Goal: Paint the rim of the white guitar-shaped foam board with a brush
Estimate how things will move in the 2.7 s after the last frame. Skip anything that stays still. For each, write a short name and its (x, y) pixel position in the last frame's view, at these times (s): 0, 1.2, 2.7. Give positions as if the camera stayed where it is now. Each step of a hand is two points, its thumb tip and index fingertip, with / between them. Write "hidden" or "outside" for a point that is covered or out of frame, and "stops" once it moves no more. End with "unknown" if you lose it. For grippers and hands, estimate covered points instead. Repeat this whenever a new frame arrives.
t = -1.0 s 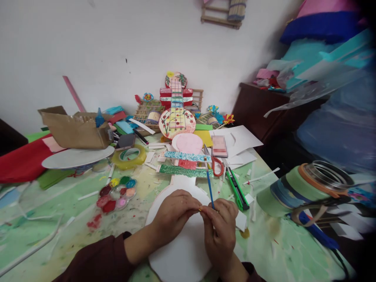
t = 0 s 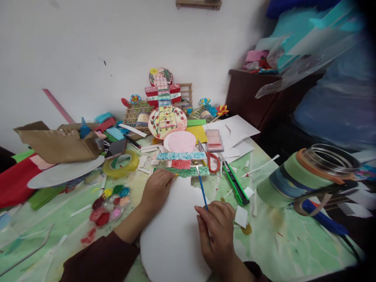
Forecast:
small yellow scrap: (176, 175) (169, 177) (59, 181)
left hand: (171, 177)/(176, 179) (164, 179)/(169, 183) (53, 179)/(60, 170)

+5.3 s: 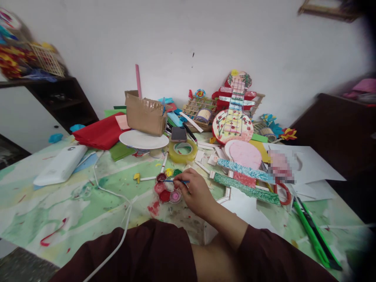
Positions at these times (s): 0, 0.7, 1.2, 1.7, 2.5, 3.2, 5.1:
thin blue paintbrush: (175, 180) (278, 206) (272, 205) (271, 205) (280, 207) (292, 211) (236, 181)
right hand: (177, 180)/(173, 183) (291, 208)/(275, 208) (282, 205)/(270, 207) (282, 204)/(271, 207) (289, 206)/(277, 211) (296, 207)/(285, 213) (242, 178)/(234, 184)

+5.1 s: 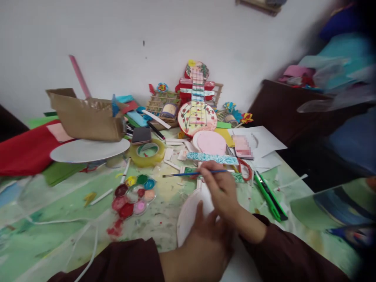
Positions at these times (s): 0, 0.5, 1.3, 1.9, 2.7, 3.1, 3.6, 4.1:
thin blue paintbrush: (196, 173) (255, 186) (254, 188) (256, 187) (263, 188) (256, 189) stops
left hand: (237, 241)/(227, 218) (234, 252)/(235, 226) stops
right hand: (201, 169)/(194, 177) (264, 183)/(254, 188) (260, 183)/(252, 190) (264, 182)/(255, 191) (270, 184)/(260, 191) (264, 184)/(255, 191) stops

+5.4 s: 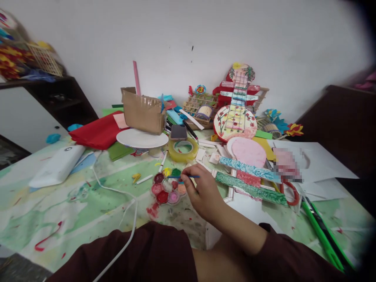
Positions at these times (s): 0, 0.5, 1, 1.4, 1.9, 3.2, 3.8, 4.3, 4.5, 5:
thin blue paintbrush: (181, 177) (171, 176) (232, 173) (290, 211) (278, 210) (289, 214) (303, 214) (289, 213) (287, 213) (294, 216)
right hand: (183, 175)/(180, 180) (172, 173)/(170, 177) (239, 172)/(231, 176) (305, 213)/(292, 214) (290, 211)/(277, 214) (302, 212)/(288, 219) (312, 214)/(301, 213) (294, 211)/(286, 215) (293, 212)/(284, 215) (304, 215)/(291, 220)

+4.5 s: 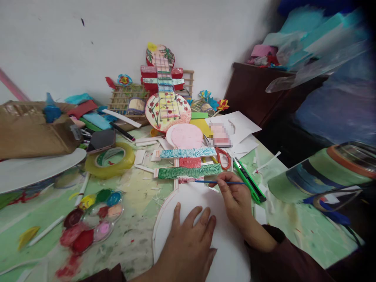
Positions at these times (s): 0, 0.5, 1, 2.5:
thin blue paintbrush: (216, 183) (220, 183) (225, 181) (223, 183)
right hand: (219, 179)/(215, 184) (225, 179)/(220, 187) (230, 176)/(224, 185) (228, 180)/(222, 185)

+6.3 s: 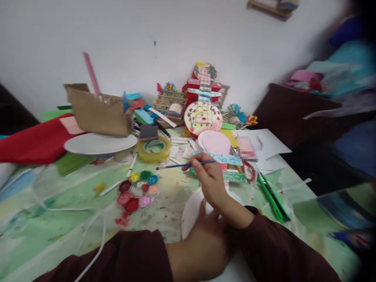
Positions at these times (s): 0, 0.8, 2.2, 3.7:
thin blue paintbrush: (186, 165) (241, 185) (246, 188) (266, 188)
left hand: (239, 239)/(241, 219) (234, 249)/(238, 224) stops
right hand: (192, 160)/(189, 167) (247, 183)/(243, 187) (251, 183)/(246, 190) (273, 182)/(266, 192)

